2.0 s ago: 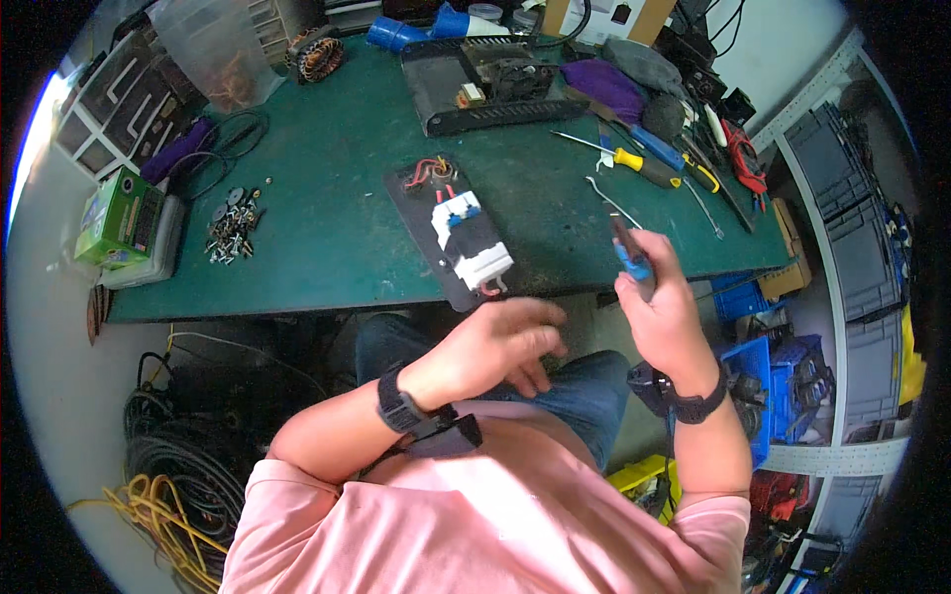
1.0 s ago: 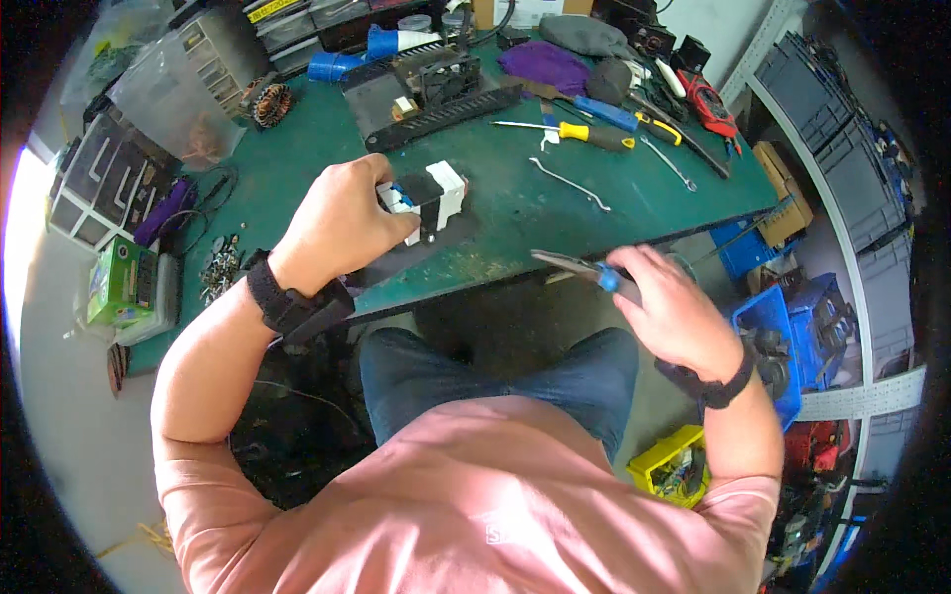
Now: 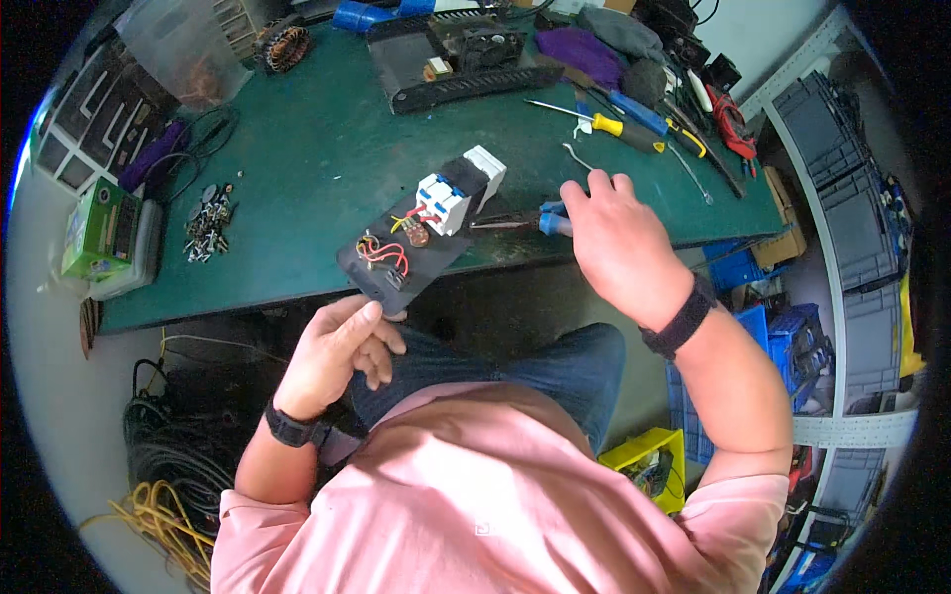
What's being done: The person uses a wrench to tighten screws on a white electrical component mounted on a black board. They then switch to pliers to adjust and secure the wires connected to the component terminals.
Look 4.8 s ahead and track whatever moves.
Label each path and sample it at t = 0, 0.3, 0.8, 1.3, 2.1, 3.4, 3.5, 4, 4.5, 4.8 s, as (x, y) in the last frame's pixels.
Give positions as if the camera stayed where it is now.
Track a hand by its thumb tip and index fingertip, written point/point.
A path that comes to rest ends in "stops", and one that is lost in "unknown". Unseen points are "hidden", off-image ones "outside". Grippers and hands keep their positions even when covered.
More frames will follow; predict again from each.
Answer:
black board with white circuit breaker and wires: (422, 229) (423, 226) (430, 226) (431, 224) (425, 220) (431, 213) (425, 212) (438, 232) (461, 236) (471, 241)
blue-handled long-nose pliers: (541, 220) (542, 221) (546, 247) (543, 251) (546, 218) (536, 195) (531, 193) (570, 193) (578, 234) (577, 245)
left hand: (368, 298)/(388, 322) (377, 288)/(393, 307) (407, 306)/(420, 323) (403, 300)/(415, 323) (378, 281)/(386, 302) (361, 263)/(365, 277) (360, 264)/(366, 275) (379, 284)/(389, 293) (446, 315)/(450, 343) (469, 326)/(463, 362)
right hand: (582, 219)/(585, 207) (582, 219)/(586, 208) (585, 260)/(590, 245) (582, 260)/(586, 250) (584, 223)/(582, 203) (563, 177)/(554, 165) (563, 181)/(552, 167) (603, 177)/(591, 153) (617, 247)/(617, 221) (612, 258)/(613, 236)

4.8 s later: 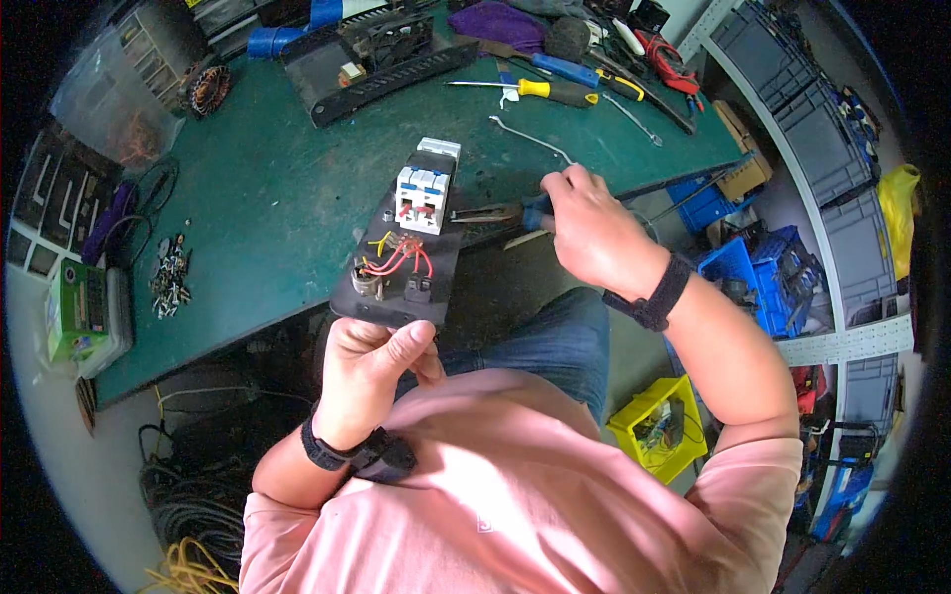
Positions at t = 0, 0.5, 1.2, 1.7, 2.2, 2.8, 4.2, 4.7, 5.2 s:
black board with white circuit breaker and wires: (407, 236) (395, 232) (388, 221) (386, 221) (386, 221) (383, 221) (388, 238) (377, 230) (395, 230)
blue-handled long-nose pliers: (523, 215) (519, 237) (579, 206) (570, 204) (573, 205) (514, 237) (513, 218) (504, 186) (516, 234)
left hand: (420, 320)/(425, 358) (392, 307)/(387, 354) (361, 292)/(357, 339) (358, 298)/(356, 336) (359, 300)/(358, 339) (352, 299)/(356, 329) (358, 319)/(353, 360) (336, 309)/(331, 347) (382, 312)/(374, 349)
right hand: (563, 220)/(559, 198) (555, 248)/(550, 244) (562, 221)/(557, 198) (556, 218)/(545, 208) (578, 251)/(561, 247) (559, 276)/(549, 252) (550, 237)/(554, 221) (550, 189)/(545, 182) (557, 263)/(561, 255)

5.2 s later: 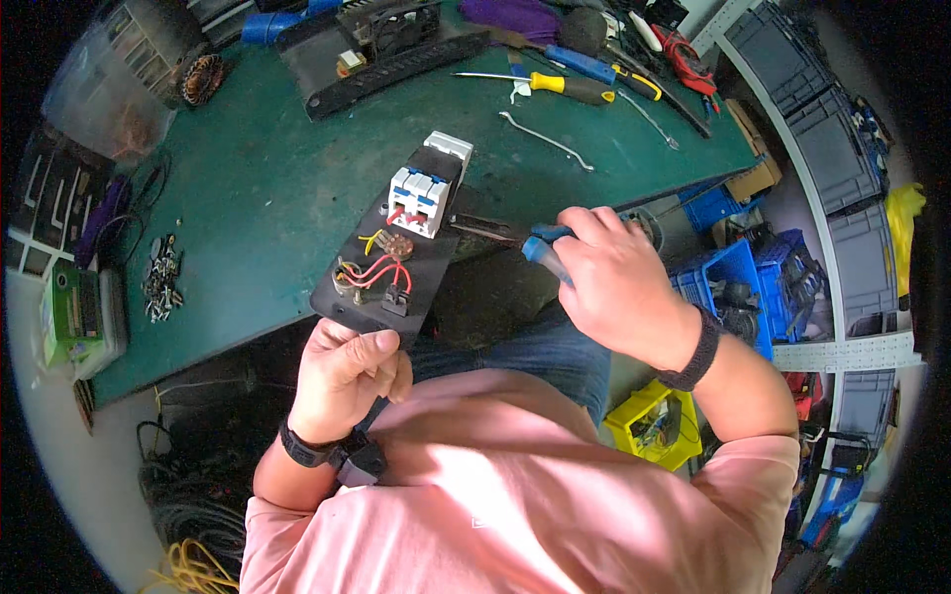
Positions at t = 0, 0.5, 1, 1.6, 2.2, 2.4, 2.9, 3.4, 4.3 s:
black board with white circuit breaker and wires: (398, 239) (398, 243) (379, 236) (401, 236) (415, 240) (397, 238) (370, 250) (396, 254) (396, 254)
blue-handled long-nose pliers: (528, 242) (525, 242) (498, 178) (523, 225) (514, 242) (518, 222) (490, 198) (534, 256) (529, 228)
left hand: (384, 329)/(375, 366) (390, 336)/(375, 371) (371, 326)/(361, 367) (420, 323)/(410, 356) (445, 326)/(437, 360) (409, 333)/(399, 358) (315, 325)/(306, 363) (376, 344)/(368, 379) (339, 333)/(329, 362)
right hand: (569, 275)/(574, 267) (555, 273)/(563, 258) (552, 178)/(541, 170) (558, 251)/(568, 249) (540, 272)/(555, 265) (552, 244)/(562, 236) (538, 193)/(536, 183) (563, 294)/(572, 274) (560, 230)/(565, 221)

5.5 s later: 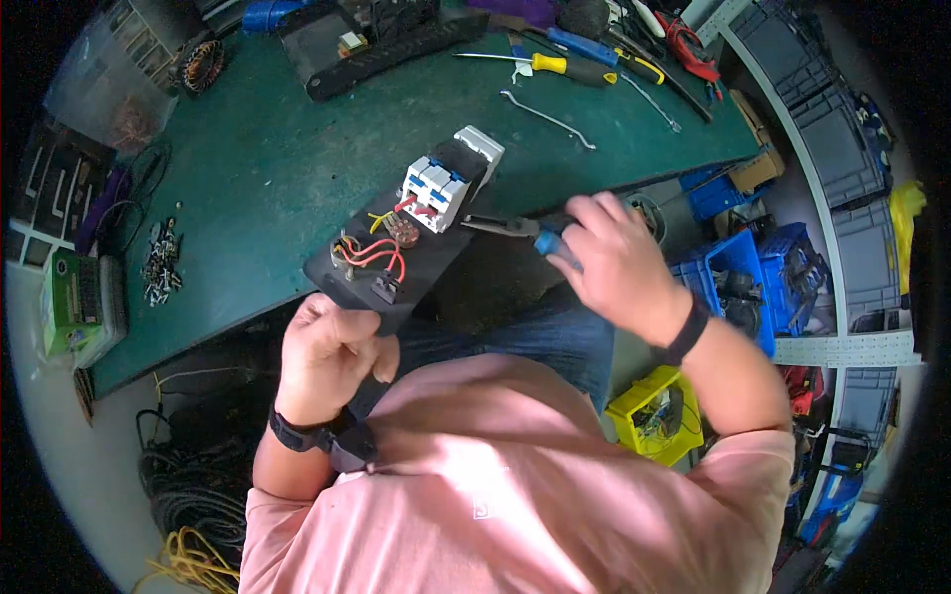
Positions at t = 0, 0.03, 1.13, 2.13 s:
black board with white circuit breaker and wires: (404, 230) (402, 228) (372, 209) (395, 203)
blue-handled long-nose pliers: (539, 232) (539, 227) (513, 193) (599, 111)
left hand: (376, 319)/(360, 359) (371, 319)/(357, 359) (354, 294)/(305, 215) (385, 287)/(320, 215)
right hand: (558, 261)/(575, 251) (560, 253)/(576, 243) (540, 215)/(552, 204) (451, 194)/(471, 188)

